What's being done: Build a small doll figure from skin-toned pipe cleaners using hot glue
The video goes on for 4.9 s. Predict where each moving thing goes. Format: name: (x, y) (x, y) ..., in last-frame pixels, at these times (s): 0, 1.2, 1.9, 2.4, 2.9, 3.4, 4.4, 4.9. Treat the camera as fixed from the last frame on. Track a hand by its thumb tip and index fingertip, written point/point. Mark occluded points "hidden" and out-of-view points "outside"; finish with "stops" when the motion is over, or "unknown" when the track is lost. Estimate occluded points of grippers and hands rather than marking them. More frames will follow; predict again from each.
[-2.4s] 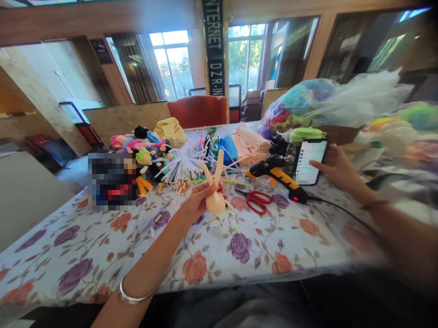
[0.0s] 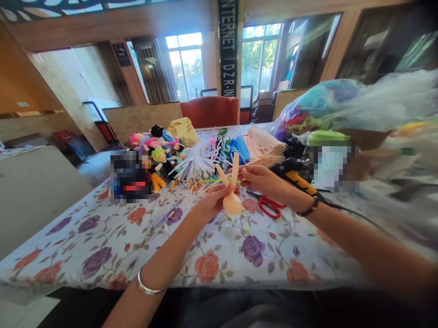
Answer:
skin-toned pipe cleaner doll: (231, 196) (234, 207) (236, 208) (237, 207) (239, 210) (238, 211) (231, 192) (230, 194)
left hand: (234, 187)/(236, 189) (238, 198)/(241, 205) (239, 201)/(241, 207) (239, 198)/(241, 205) (244, 203)/(243, 210) (244, 204)/(243, 211) (231, 179)/(234, 184) (230, 180)/(233, 184)
right hand: (240, 171)/(231, 176) (261, 172)/(253, 174) (254, 172)/(251, 177) (253, 176)/(251, 175) (248, 186)/(241, 181) (248, 187)/(235, 175) unknown

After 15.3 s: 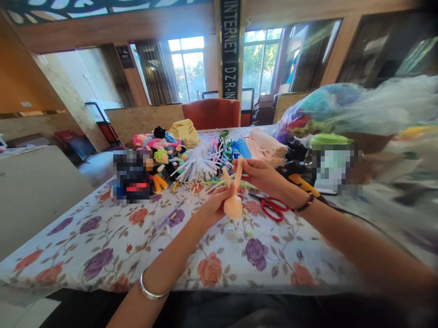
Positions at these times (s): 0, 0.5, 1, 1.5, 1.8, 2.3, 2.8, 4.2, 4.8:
skin-toned pipe cleaner doll: (233, 200) (235, 199) (236, 201) (236, 198) (236, 194) (234, 195) (231, 191) (229, 187) (225, 185)
left hand: (237, 185)/(240, 189) (235, 187)/(241, 190) (237, 191)/(241, 195) (234, 185)/(241, 191) (232, 181)/(243, 188) (232, 182)/(240, 186) (228, 180)/(235, 183) (225, 175)/(231, 180) (221, 171)/(227, 175)
right hand: (242, 161)/(234, 164) (240, 161)/(238, 166) (235, 162)/(235, 164) (236, 165)/(237, 171) (238, 160)/(235, 167) (235, 176)/(234, 179) (235, 170)/(236, 158) (229, 173)/(231, 179) (232, 167)/(233, 171)

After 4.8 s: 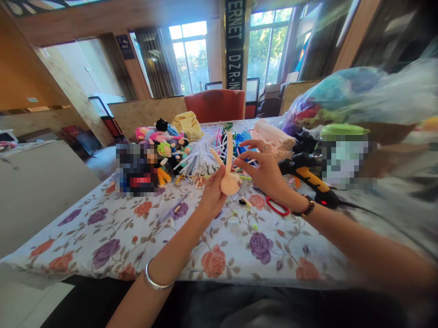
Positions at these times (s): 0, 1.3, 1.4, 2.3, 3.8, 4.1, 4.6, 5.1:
skin-toned pipe cleaner doll: (229, 178) (231, 179) (231, 179) (231, 179) (232, 182) (234, 184) (245, 195) (249, 192)
left hand: (225, 164)/(231, 168) (228, 166)/(231, 171) (230, 167)/(232, 172) (232, 168)/(233, 171) (235, 173)/(236, 178) (236, 173)/(237, 178) (251, 187)/(251, 189) (252, 191)/(251, 184)
right hand: (236, 159)/(237, 164) (236, 164)/(236, 169) (236, 164)/(236, 170) (234, 170)/(236, 177) (244, 190)/(250, 195) (250, 176)/(243, 180) (251, 166)/(248, 174) (249, 171)/(248, 175)

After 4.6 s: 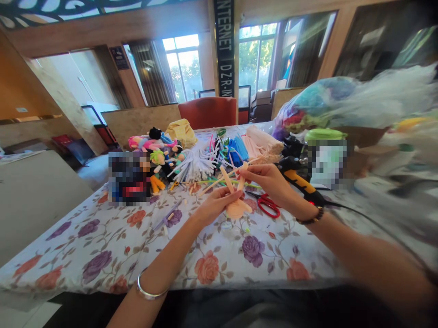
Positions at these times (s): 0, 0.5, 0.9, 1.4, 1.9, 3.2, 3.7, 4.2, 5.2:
skin-toned pipe cleaner doll: (236, 200) (240, 197) (241, 203) (247, 204) (238, 192) (235, 191) (236, 190) (237, 196) (205, 184)
left hand: (241, 192)/(242, 194) (243, 195)/(241, 189) (243, 196)/(243, 198) (247, 201)/(247, 199) (234, 188)/(232, 185) (231, 183)/(224, 180) (234, 185)/(226, 180) (238, 190)/(234, 188) (202, 180)/(197, 182)
right hand: (240, 172)/(238, 180) (238, 177)/(238, 181) (240, 175)/(233, 180) (243, 167)/(240, 175) (250, 161)/(250, 161) (235, 178)/(237, 182) (236, 178)/(237, 182) (244, 167)/(242, 178) (250, 163)/(247, 165)

